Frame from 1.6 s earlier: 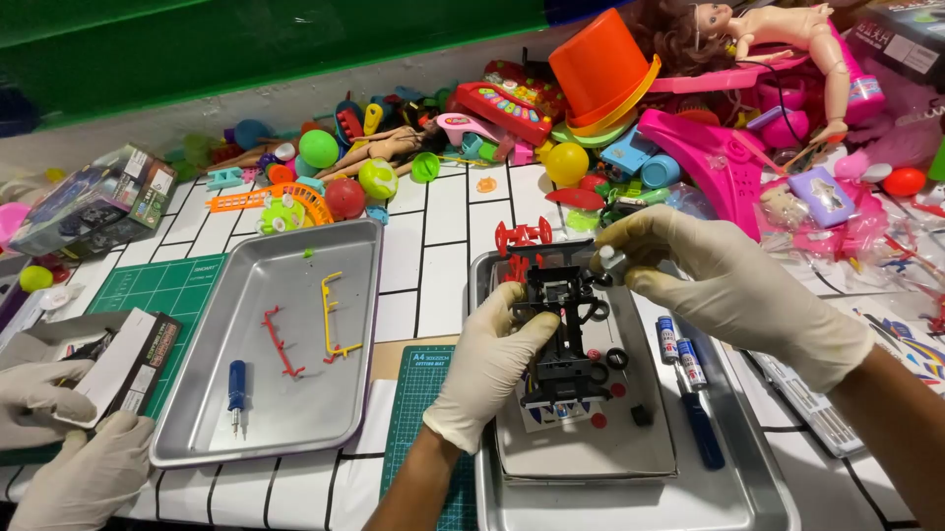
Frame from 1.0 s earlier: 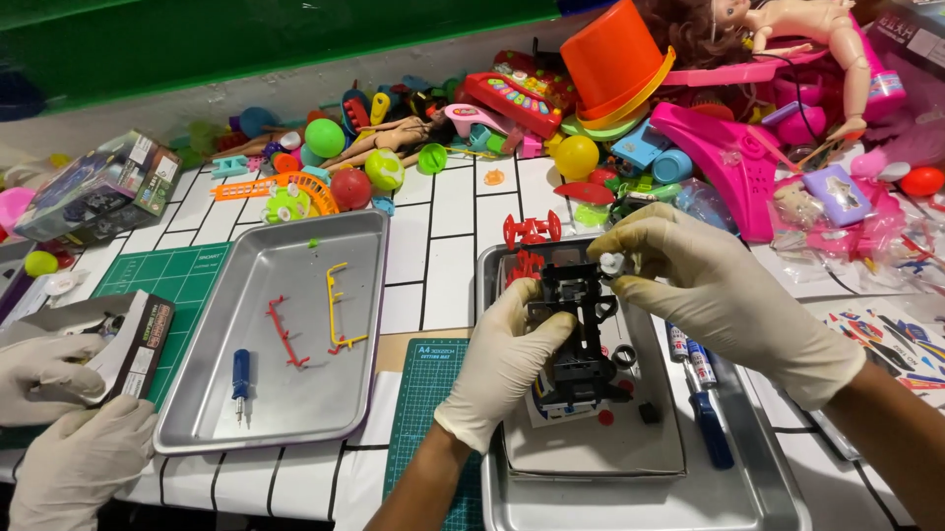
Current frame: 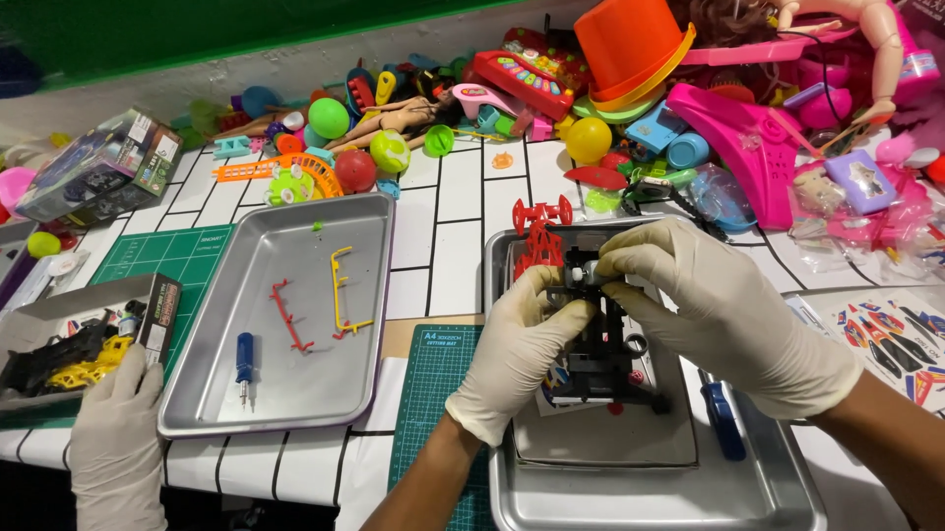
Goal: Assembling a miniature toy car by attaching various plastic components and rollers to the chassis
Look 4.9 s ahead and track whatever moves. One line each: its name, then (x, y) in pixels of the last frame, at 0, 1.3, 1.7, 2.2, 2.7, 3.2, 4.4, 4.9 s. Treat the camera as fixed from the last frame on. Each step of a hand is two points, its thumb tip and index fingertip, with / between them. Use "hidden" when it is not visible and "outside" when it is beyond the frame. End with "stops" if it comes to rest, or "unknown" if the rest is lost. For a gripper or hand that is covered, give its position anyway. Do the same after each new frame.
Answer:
left hand: (587, 299)/(585, 281) (583, 293)/(595, 268) (575, 286)/(585, 264) (573, 287)/(587, 277) (577, 286)/(588, 285) (580, 292)/(565, 313) (582, 297)/(580, 269) (583, 299)/(584, 274)
right hand: (610, 281)/(605, 263) (601, 270)/(592, 247) (592, 284)/(574, 251) (590, 287)/(577, 255) (589, 291)/(577, 263) (590, 293)/(591, 268) (601, 271)/(582, 243) (603, 271)/(589, 248)

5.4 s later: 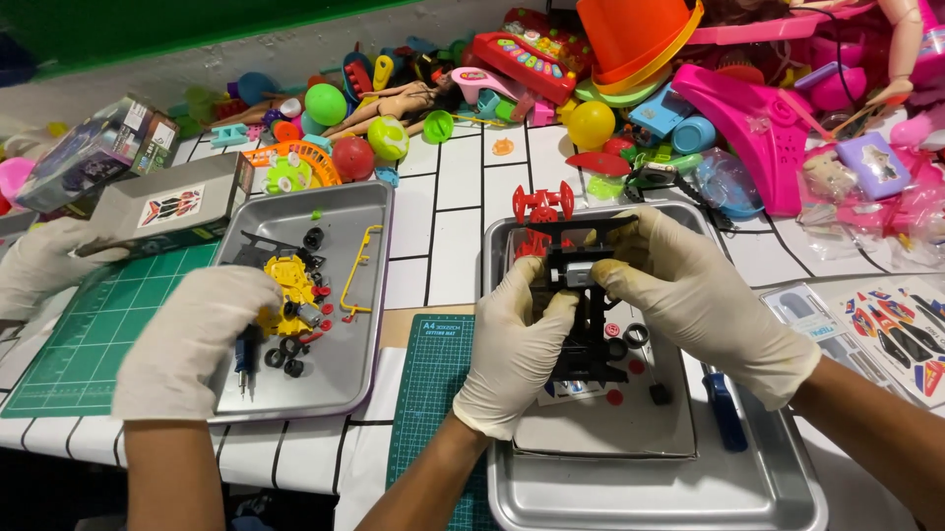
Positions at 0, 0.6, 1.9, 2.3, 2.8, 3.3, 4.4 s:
black toy car chassis: (582, 310) (562, 300) (563, 315) (586, 343) stops
small silver motor: (579, 274) (560, 263) (568, 282) (591, 303) stops
left hand: (573, 294)/(575, 267) (553, 278)/(554, 258) (549, 308)/(553, 253) (587, 307)/(587, 269) (575, 295)/(575, 293) (558, 283)/(561, 288) (562, 289)/(562, 292)
right hand: (599, 268)/(583, 230) (605, 246)/(587, 234) (619, 293)/(610, 265) (601, 286)/(588, 277) (590, 288)/(584, 278) (660, 300)/(658, 280) (638, 263)/(649, 265)

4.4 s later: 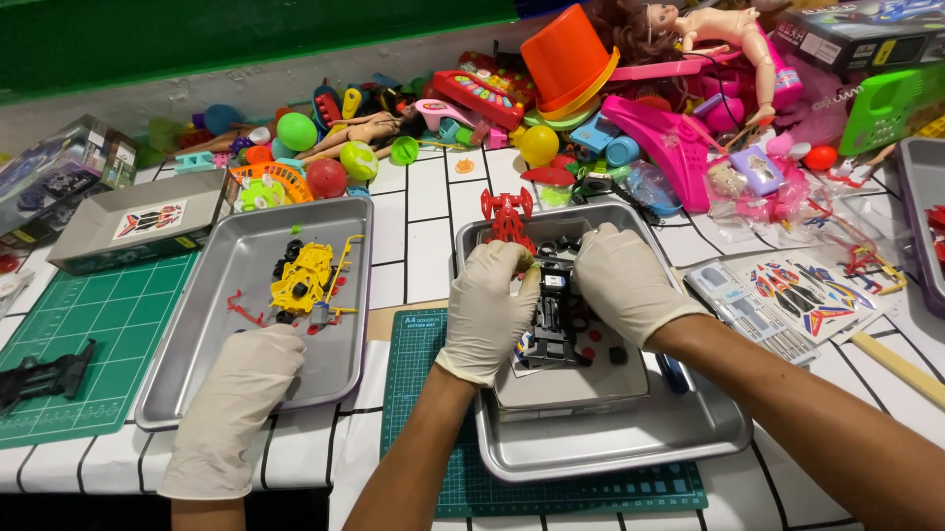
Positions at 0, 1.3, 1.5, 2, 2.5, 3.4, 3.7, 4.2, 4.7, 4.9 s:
tiny green gear: hidden (532, 254) (533, 254) (535, 256) (541, 259) (552, 263) (574, 262) (581, 255) (581, 255) (576, 263)
thin metal axle: hidden (567, 266) (567, 266) (570, 268) (570, 267) (570, 266) (582, 262) (590, 257) (589, 259) (585, 263)
left hand: (532, 270)/(533, 270) (539, 259)/(542, 251) (536, 258)/(543, 251) (537, 260)/(540, 257) (533, 264)/(531, 262) (557, 272)/(555, 264) (567, 281)/(573, 259) (590, 285)/(592, 247) (576, 268)/(587, 243) (578, 268)/(583, 251)
right hand: (590, 252)/(600, 254) (588, 282)/(590, 270) (589, 280)/(591, 270) (588, 284)/(594, 270) (586, 298)/(589, 283) (591, 270)/(582, 261) (601, 263)/(598, 262) (612, 251)/(604, 253) (603, 258)/(599, 252) (603, 264)/(596, 260)

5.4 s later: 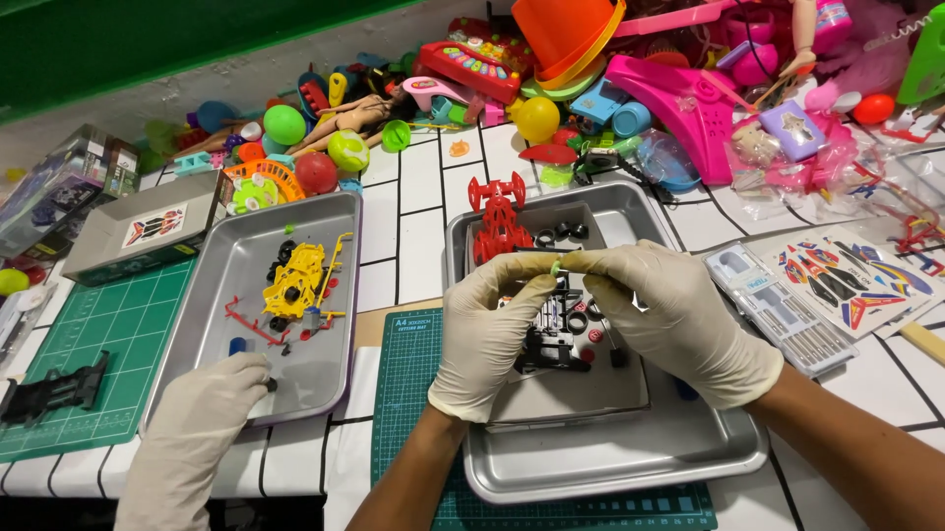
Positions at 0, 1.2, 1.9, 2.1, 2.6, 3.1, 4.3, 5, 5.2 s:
tiny green gear: (557, 268) hidden (563, 280) (562, 261) (555, 279) hidden (568, 291) (557, 282) (549, 275)
thin metal axle: hidden hidden hidden (564, 273) hidden hidden (559, 292) (564, 284) (559, 275)
left hand: (566, 272)/(557, 253) (578, 283)/(572, 258) (579, 287)/(569, 259) (561, 271)/(552, 242) (572, 280)/(563, 255) (564, 285)/(559, 266) (592, 295)/(575, 269) (572, 288)/(560, 264) (564, 280)/(552, 257)
right hand: (590, 266)/(575, 262) (596, 267)/(573, 265) (598, 271)/(574, 272) (579, 285)/(574, 254) (578, 286)/(570, 280) (586, 296)/(566, 281) (585, 285)/(569, 293) (578, 280)/(568, 279) (584, 269)/(580, 266)

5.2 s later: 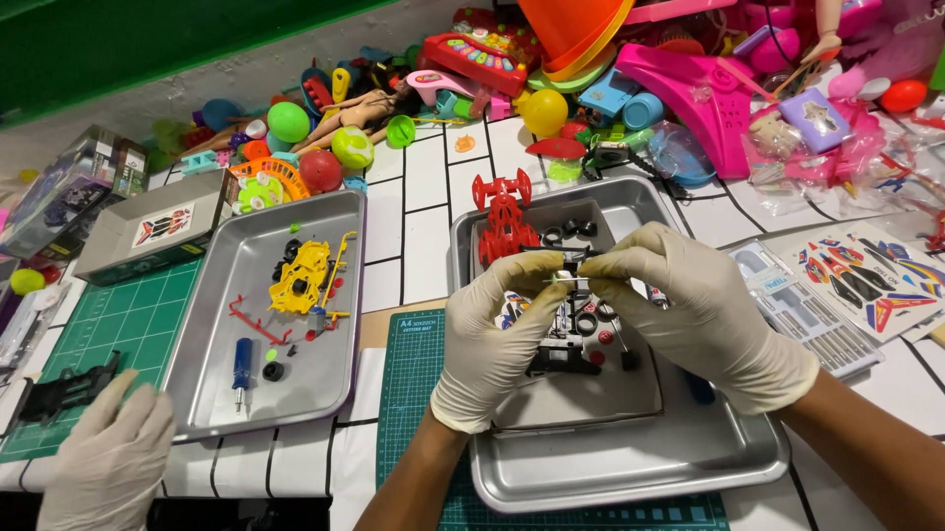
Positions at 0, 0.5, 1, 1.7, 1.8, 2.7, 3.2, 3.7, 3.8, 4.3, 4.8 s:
black toy car chassis: (561, 316) (561, 316) (561, 316) (564, 315) (564, 304) (579, 288) (580, 286) (577, 296) (578, 296) (564, 292) (577, 303)
small silver motor: hidden hidden (560, 279) (570, 278) (571, 268) (582, 254) (585, 256) (584, 266) (585, 267) (571, 259) (585, 271)
thin metal axle: (567, 279) (564, 276) (591, 253) (574, 265) (573, 260) (590, 245) (591, 249) (593, 254) (594, 255) (597, 250) (599, 262)
left hand: (572, 284)/(560, 260) (563, 280)/(554, 252) (551, 288)/(535, 242) (551, 312)/(544, 251) (552, 306)/(537, 237) (563, 298)/(541, 216) (563, 297)/(553, 224) (553, 300)/(553, 225) (556, 302)/(554, 226) (543, 293)/(537, 226) (552, 302)/(560, 232)
right hand: (593, 271)/(589, 269) (602, 265)/(586, 269) (610, 254)/(607, 247) (602, 270)/(599, 263) (600, 267)/(598, 259) (614, 238)/(606, 241) (615, 235)/(612, 243) (608, 254)/(621, 254) (610, 256)/(624, 258) (630, 259)/(645, 238) (627, 276)/(626, 225)

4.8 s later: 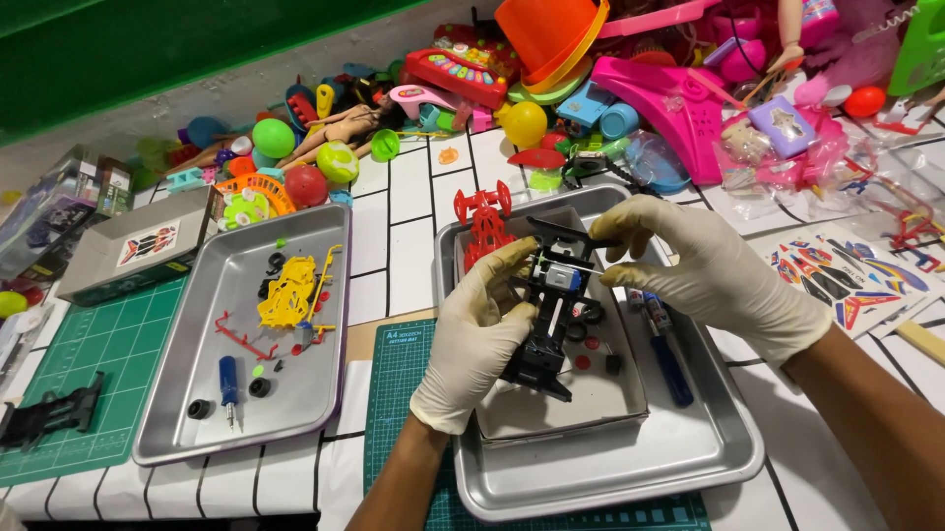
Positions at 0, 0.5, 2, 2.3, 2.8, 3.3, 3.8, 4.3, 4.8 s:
black toy car chassis: (551, 310) (557, 313) (556, 310) (562, 319) (554, 324) (556, 323) (571, 322) stops
thin metal axle: (576, 268) (559, 266) (553, 266) (553, 278) (550, 280) (552, 278) stops
left hand: (531, 309)/(536, 241) (539, 312)/(537, 245) (536, 308)/(527, 238) (519, 276)/(526, 284) stops
right hand: (603, 281)/(599, 232) (601, 283)/(602, 242) (592, 277)/(593, 235) (587, 280)/(584, 239) (585, 274)/(576, 238) (588, 268)/(578, 237) stops

